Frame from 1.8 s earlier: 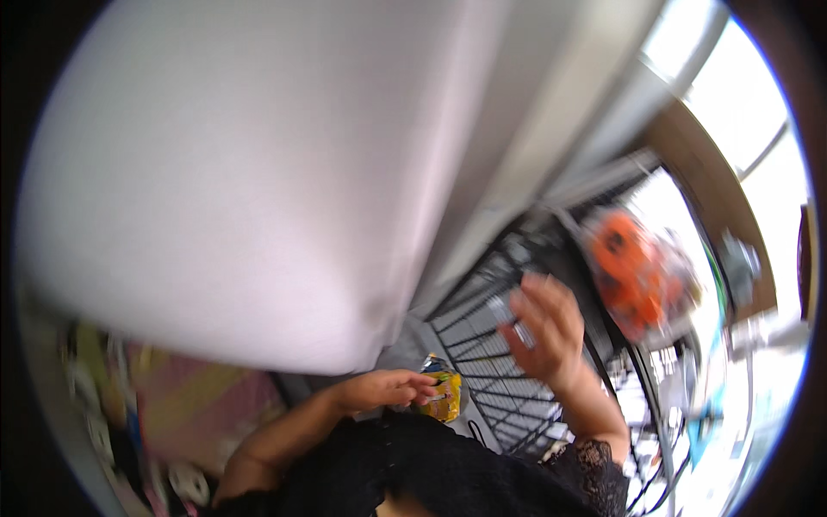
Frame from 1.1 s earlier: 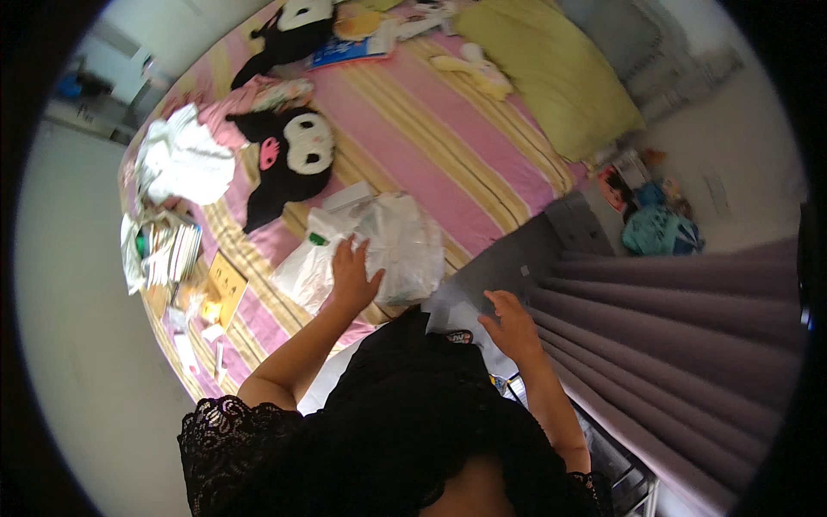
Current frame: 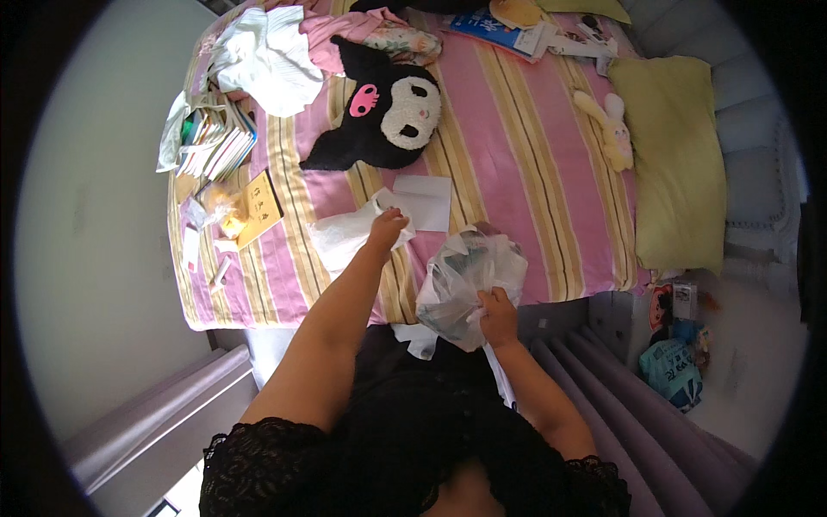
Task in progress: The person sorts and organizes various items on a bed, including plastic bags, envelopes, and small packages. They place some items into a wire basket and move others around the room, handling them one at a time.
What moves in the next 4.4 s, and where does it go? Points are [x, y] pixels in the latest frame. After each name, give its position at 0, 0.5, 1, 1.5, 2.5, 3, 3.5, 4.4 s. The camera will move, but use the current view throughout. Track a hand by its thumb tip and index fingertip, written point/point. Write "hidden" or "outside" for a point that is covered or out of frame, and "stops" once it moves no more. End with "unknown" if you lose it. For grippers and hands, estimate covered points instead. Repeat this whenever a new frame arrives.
translucent plastic bag of odds and ends: [470, 284] [469, 340] [402, 469] outside outside stops
white plastic bag with small boxes: [355, 235] [362, 296] [388, 493] outside outside outside [338, 515] [348, 483]
left hand: [407, 220]/[401, 211] [348, 282]/[361, 261] [379, 455]/[410, 459] outside outside outside [373, 489]/[389, 494] [361, 459]/[377, 462]
right hand: [488, 309]/[481, 292] [473, 378]/[475, 360] [372, 482]/[378, 486] outside outside [340, 507]/[342, 509] [326, 484]/[332, 487] [346, 444]/[358, 436]

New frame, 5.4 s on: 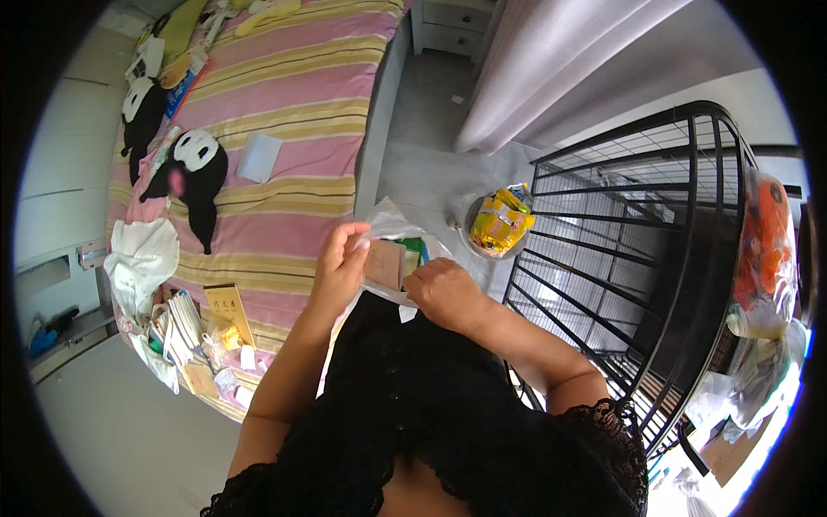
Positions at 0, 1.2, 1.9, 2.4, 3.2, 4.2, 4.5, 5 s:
white plastic bag with small boxes: [398, 256] [434, 221] [460, 183] [468, 202] [347, 266] [245, 253] stops
yellow snack bag: [501, 220] [504, 215] [500, 212] [493, 220] [384, 198] [267, 188] [270, 179] [273, 181]
small blue plastic piece: hidden [524, 176] [524, 176] [517, 180] [354, 106] hidden hidden hidden
small green toy: hidden [513, 216] [496, 223] [489, 214] [379, 218] hidden hidden hidden
left hand: [367, 244]/[368, 231] [428, 216]/[422, 212] [466, 214]/[463, 211] [475, 186]/[467, 195] [330, 264]/[331, 265] [288, 241]/[289, 247] [285, 238]/[281, 241] [269, 225]/[258, 231]
right hand: [418, 295]/[419, 291] [493, 221]/[508, 216] [476, 233]/[492, 226] [489, 245]/[504, 245] [443, 226]/[445, 191] [294, 164]/[270, 152] [257, 207]/[249, 209] [271, 216]/[269, 211]

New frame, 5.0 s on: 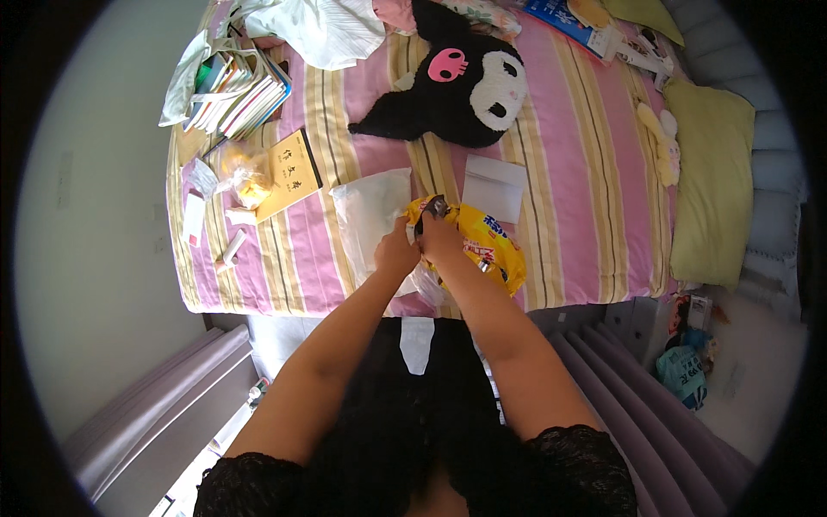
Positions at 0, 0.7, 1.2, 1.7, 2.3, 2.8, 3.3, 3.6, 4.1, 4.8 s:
yellow snack bag: [472, 243] [465, 247] [468, 251] [463, 245] [492, 266] [475, 255] [475, 249] [475, 257] [475, 252] [483, 255]
small blue plastic piece: hidden [439, 256] [447, 270] [460, 277] hidden hidden hidden [515, 306] [491, 292] hidden
purple pen: hidden hidden [456, 247] [476, 272] [488, 257] [497, 246] [514, 262] [525, 273] [489, 259] hidden
small green toy: hidden hidden hidden hidden hidden hidden [456, 252] [511, 265] [479, 269] hidden
left hand: [415, 243]/[403, 221] [408, 240]/[404, 246] [409, 240]/[404, 246] [413, 255]/[409, 257] [403, 289]/[399, 273] [437, 250]/[427, 238] [422, 243]/[418, 237] [445, 256]/[449, 241] [452, 267]/[454, 244] [470, 276]/[473, 251]
right hand: [426, 236]/[430, 224] [444, 238]/[440, 232] [450, 242]/[448, 245] [488, 241]/[476, 246] [482, 281]/[470, 266] [482, 253]/[483, 243] [460, 261]/[463, 243] [506, 270]/[505, 249] [472, 255]/[463, 244] [477, 253]/[493, 248]

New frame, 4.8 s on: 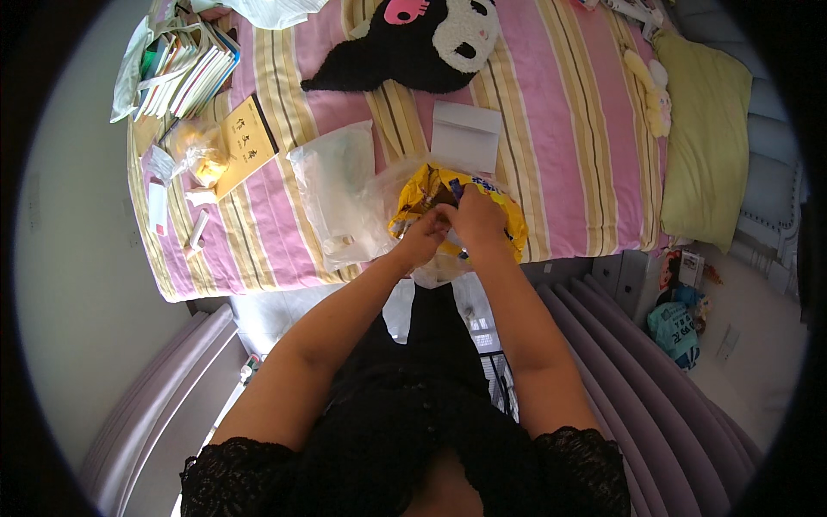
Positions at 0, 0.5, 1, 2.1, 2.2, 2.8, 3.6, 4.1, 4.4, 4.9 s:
yellow snack bag: [457, 209] [467, 215] [464, 201] [466, 201] [462, 202] [472, 192] [472, 192] hidden hidden hidden
small blue plastic piece: hidden hidden hidden hidden hidden [491, 347] outside outside outside outside
purple pen: hidden hidden hidden [511, 197] [514, 216] [524, 345] outside outside outside outside
small black plastic piece: hidden hidden hidden hidden hidden [499, 290] outside outside outside outside
left hand: [445, 233]/[446, 205] [443, 230]/[447, 200] [478, 216]/[480, 209] [468, 212]/[480, 198] [471, 212]/[480, 201] [498, 305]/[511, 284] outside outside outside outside
right hand: [451, 207]/[468, 201] [504, 231]/[514, 218] [496, 222]/[507, 206] [493, 205]/[498, 201] [489, 209]/[496, 205] [532, 321]/[535, 303] outside outside outside outside

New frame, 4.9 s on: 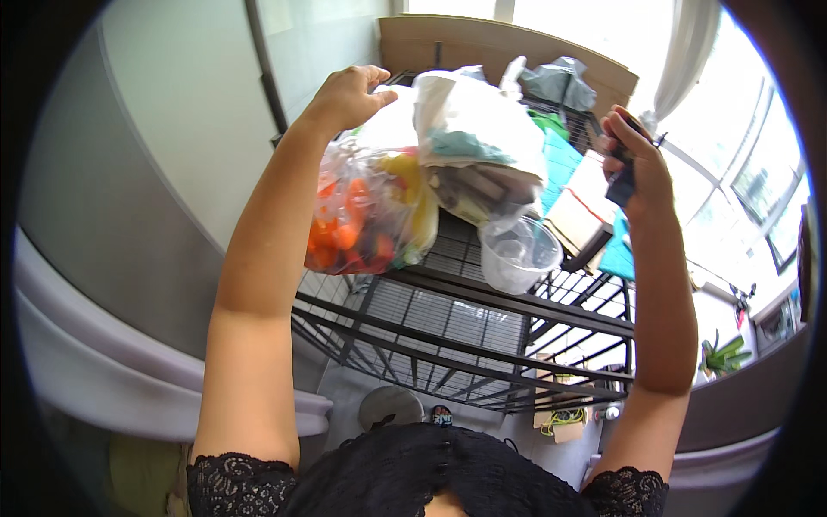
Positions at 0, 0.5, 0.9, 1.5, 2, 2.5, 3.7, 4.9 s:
translucent plastic bag of odds and ends: [478, 145] [478, 145] [478, 145] [478, 145] [496, 188] [490, 146] [467, 355] [450, 359]
clear bag of orange toys: [364, 211] [348, 212] [327, 226] [351, 221] stops
small blue plastic piece: [620, 189] [420, 175] [376, 188] [498, 115] [543, 137] [597, 169] hidden hidden
purple pen: [425, 230] [409, 108] [368, 120] [502, 56] [559, 107] [622, 102] [575, 269] [481, 387]
small green toy: hidden [404, 120] [446, 117] [506, 118] [552, 122] [609, 112] [564, 290] hidden
small black plastic piece: [629, 127] [391, 121] [432, 117] [492, 116] [538, 119] [595, 102] [545, 282] hidden
left hand: [391, 96]/[378, 76] [339, 139]/[337, 139] [316, 124]/[314, 120] [334, 116]/[320, 106] [497, 116]/[494, 108] [465, 43]/[457, 33] [468, 315]/[462, 305] [438, 352]/[443, 346]
right hand: [610, 118]/[608, 110] [371, 141]/[375, 125] [331, 149]/[338, 149] [468, 82]/[478, 85] [521, 120]/[522, 114] [576, 108]/[575, 106] [521, 298]/[526, 291] [464, 382]/[471, 363]

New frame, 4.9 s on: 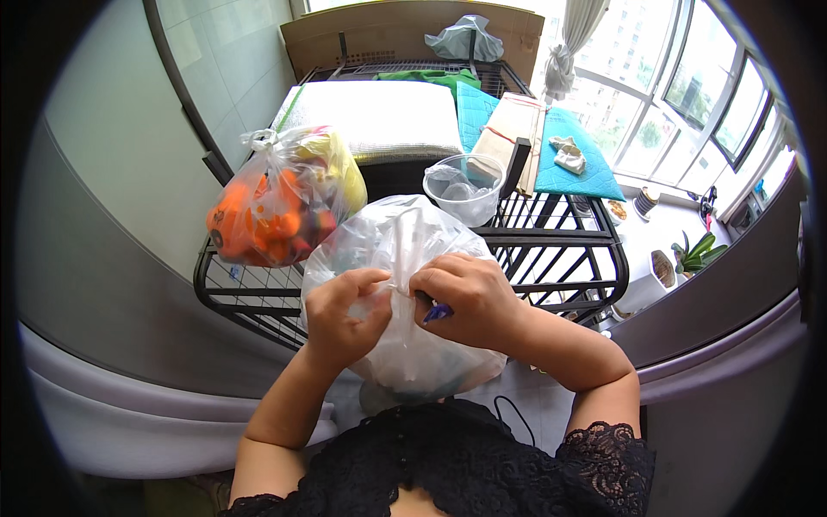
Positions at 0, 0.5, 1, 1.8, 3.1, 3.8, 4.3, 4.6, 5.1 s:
translucent plastic bag of odds and ends: [403, 297] [408, 305] [415, 323] [399, 331] [360, 313] [328, 330] [350, 349] [352, 321] [381, 321]
clear plastic tub: [464, 189] [464, 189] [464, 189] [464, 189] [464, 189] [354, 234] [389, 317] [375, 317] [395, 313]
purple pen: [438, 313] [434, 318] [460, 266] [442, 266] [348, 337] [344, 339] [337, 352] hidden hidden
small black plastic piece: hidden hidden hidden hidden [358, 280] [345, 283] [338, 285] [334, 286] [361, 291]
left hand: [388, 291]/[389, 283] [388, 297]/[387, 292] [389, 279]/[383, 290] [379, 260]/[373, 250] [170, 104]/[272, 111] [192, 73]/[283, 103] [286, 63]/[350, 112] [241, 123]/[294, 115] [369, 169]/[349, 198]
right hand: [421, 314]/[419, 290] [425, 320]/[420, 301] [423, 259]/[430, 243] [431, 271]/[428, 254] [460, 175]/[451, 152] [439, 276]/[421, 273] [327, 306]/[295, 298] [491, 265]/[442, 206] [420, 213]/[469, 228]

